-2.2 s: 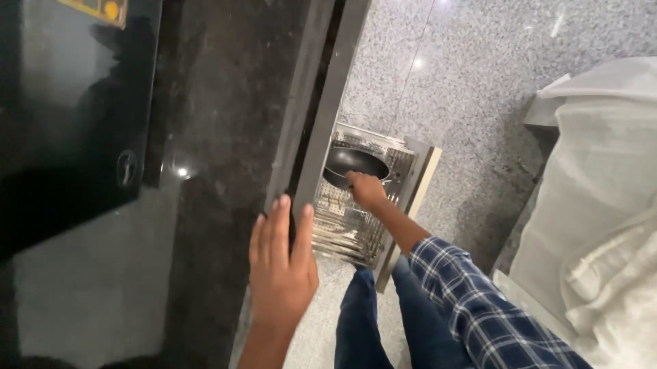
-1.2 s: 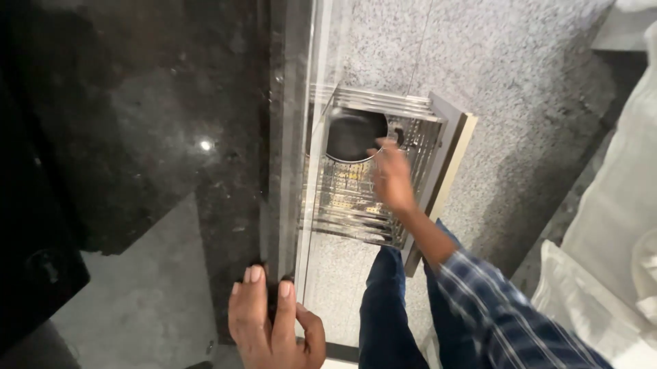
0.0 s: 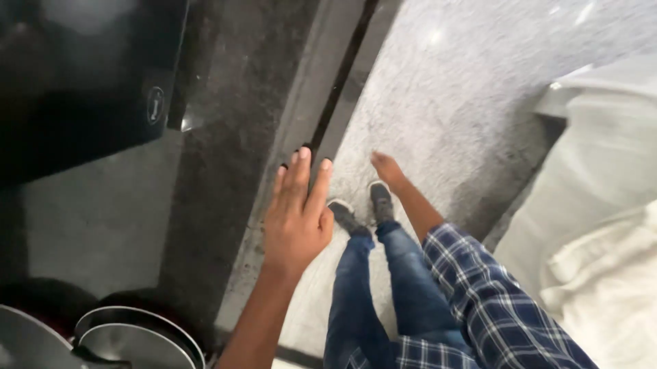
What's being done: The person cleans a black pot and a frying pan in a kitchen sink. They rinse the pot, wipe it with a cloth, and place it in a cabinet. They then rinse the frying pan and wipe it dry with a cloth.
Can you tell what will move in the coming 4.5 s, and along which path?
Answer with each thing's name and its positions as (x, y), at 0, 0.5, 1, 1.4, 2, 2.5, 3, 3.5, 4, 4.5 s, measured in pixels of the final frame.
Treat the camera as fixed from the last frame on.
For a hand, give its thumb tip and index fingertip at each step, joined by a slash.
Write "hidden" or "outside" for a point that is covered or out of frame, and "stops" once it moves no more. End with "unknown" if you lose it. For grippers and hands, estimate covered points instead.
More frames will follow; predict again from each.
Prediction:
large black frying pan with red underside: (26, 343) (26, 343) (26, 343) (26, 343) outside outside outside outside outside outside
left hand: (317, 200)/(325, 160) (304, 204)/(294, 175) (307, 324)/(300, 311) (276, 367)/(269, 360) (268, 368)/(261, 360) outside outside outside outside outside
right hand: (372, 158)/(371, 155) (446, 274)/(442, 270) (465, 216)/(451, 203) (300, 192)/(301, 182) (7, 323)/(13, 290) (67, 348)/(85, 336) outside outside outside outside

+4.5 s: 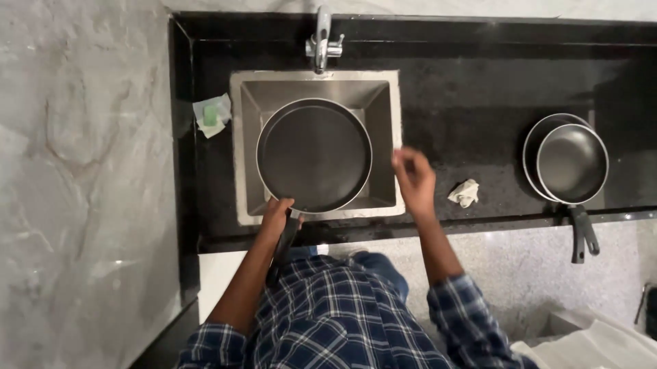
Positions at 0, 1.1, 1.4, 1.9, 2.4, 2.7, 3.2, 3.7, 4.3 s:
large black frying pan with red underside: (314, 156) (300, 121) (301, 119) (303, 118) (304, 125) (306, 140) (331, 161) (330, 168) (336, 177)
left hand: (292, 198)/(297, 191) (285, 172)/(290, 162) (287, 171)/(291, 160) (288, 171)/(291, 159) (286, 178)/(291, 166) (289, 188)/(291, 174) (304, 200)/(309, 192) (300, 205)/(307, 195) (304, 208)/(310, 201)
right hand: (396, 160)/(398, 154) (336, 42)/(333, 43) (338, 47)/(335, 47) (336, 48)/(335, 44) (339, 44)/(351, 43) (355, 82)/(355, 79) (306, 147)/(318, 115) (339, 206)/(343, 180) (351, 190)/(369, 161)

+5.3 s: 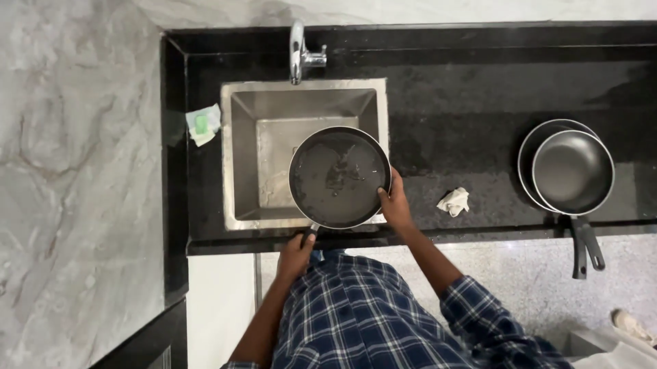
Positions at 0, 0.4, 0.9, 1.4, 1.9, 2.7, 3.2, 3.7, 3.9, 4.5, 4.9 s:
large black frying pan with red underside: (340, 177) (340, 175) (348, 179) (347, 175) (339, 171) (342, 171) (341, 172) (341, 175) (336, 177) (317, 170) (314, 166)
left hand: (312, 234)/(310, 246) (314, 231)/(307, 240) (317, 232)/(307, 242) (317, 228)/(308, 242) (314, 228)/(307, 244) (320, 229)/(312, 246) (319, 231)/(311, 248) (317, 235)/(309, 249) (307, 237)/(300, 247) (288, 230)/(282, 242) (287, 226)/(282, 239)
right hand: (380, 186)/(389, 166) (370, 191)/(376, 164) (319, 181)/(333, 147) (351, 202)/(352, 177) (304, 190)/(292, 169) (344, 219)/(329, 208) (350, 166)/(346, 144) (353, 210)/(354, 186) (348, 212)/(349, 187) (296, 192)/(290, 167) (329, 190)/(332, 169)

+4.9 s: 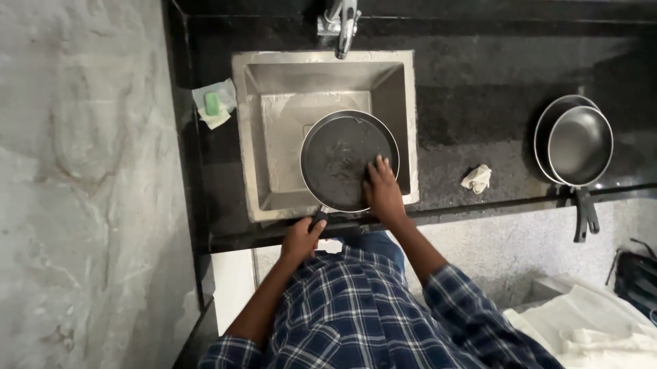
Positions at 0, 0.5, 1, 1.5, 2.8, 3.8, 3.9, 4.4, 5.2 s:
large black frying pan with red underside: (350, 161) (354, 163) (358, 163) (356, 166) (360, 171) (374, 172) (360, 167) (335, 147) (320, 136)
chrome faucet handle: (353, 26) (353, 26) (353, 26) (353, 26) (353, 26) (353, 26) (353, 26) (353, 26) (368, 37)
left hand: (324, 222)/(317, 235) (323, 223)/(317, 232) (326, 223)/(319, 231) (326, 224)/(322, 231) (327, 238)/(316, 229) (332, 233)/(319, 240) (327, 231)/(319, 235) (314, 215)/(327, 235) (306, 204)/(323, 226)
right hand: (364, 186)/(368, 164) (314, 175)/(313, 146) (369, 178)/(371, 158) (336, 154)/(343, 127) (385, 210)/(410, 184) (435, 200)/(437, 175) (432, 203)/(433, 182) (417, 201)/(412, 194) (363, 40)/(371, 31)

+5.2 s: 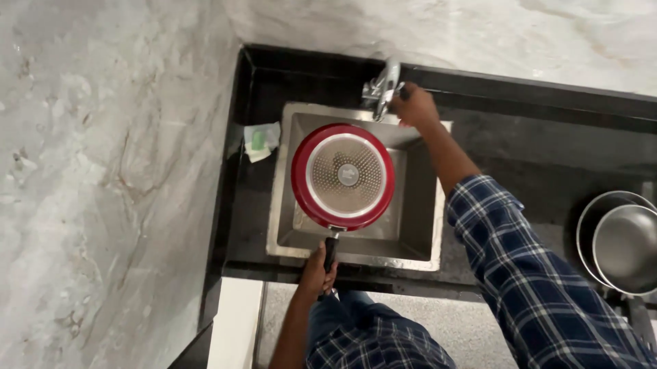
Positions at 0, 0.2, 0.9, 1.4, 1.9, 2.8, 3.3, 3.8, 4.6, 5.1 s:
large black frying pan with red underside: (343, 177) (347, 172) (357, 173) (363, 175) (362, 177) (356, 175) (365, 171) (386, 181) (352, 184) (356, 182)
left hand: (320, 241)/(334, 266) (323, 239)/(336, 264) (329, 237)/(339, 263) (331, 239)/(338, 268) (332, 239)/(341, 265) (328, 234)/(336, 261) (320, 229)/(322, 253) (333, 232)/(326, 240) (335, 250)/(326, 252) (338, 248)/(327, 248)
right hand: (392, 95)/(402, 88) (399, 82)/(397, 85) (400, 83)/(401, 79) (404, 79)/(399, 76) (400, 81)/(396, 79) (371, 105)/(364, 109) (413, 162)/(411, 157) (437, 192)/(433, 187) (390, 109)/(411, 87) (401, 92)/(397, 97)

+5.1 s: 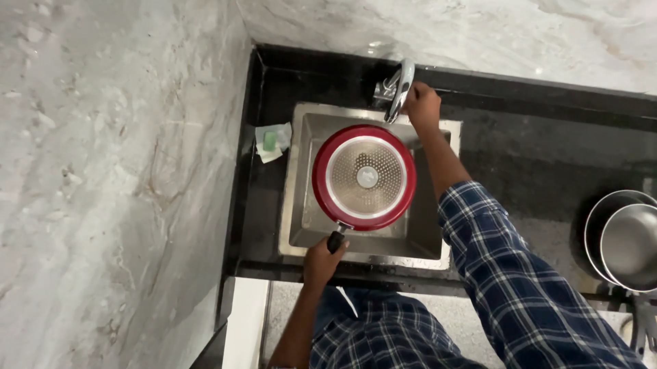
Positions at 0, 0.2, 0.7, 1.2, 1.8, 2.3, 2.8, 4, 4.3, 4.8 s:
large black frying pan with red underside: (364, 177) (362, 175) (364, 174) (380, 190) (427, 196) (444, 202) (442, 206) (400, 195) (388, 188) (377, 175)
left hand: (348, 243)/(337, 244) (348, 241)/(338, 242) (350, 239)/(340, 239) (349, 250)/(338, 249) (378, 194)/(371, 173) (398, 141)/(378, 124) (379, 106)/(379, 111) (291, 211)/(300, 198) (264, 245)/(290, 233) (345, 248)/(331, 253)
right hand: (409, 87)/(405, 92) (409, 85)/(407, 87) (382, 123)/(395, 103) (402, 144)/(399, 145) (459, 218)/(454, 209) (477, 241)/(477, 226) (468, 255)/(468, 239) (445, 195)/(430, 189) (434, 175)/(422, 172) (410, 144)/(406, 151)

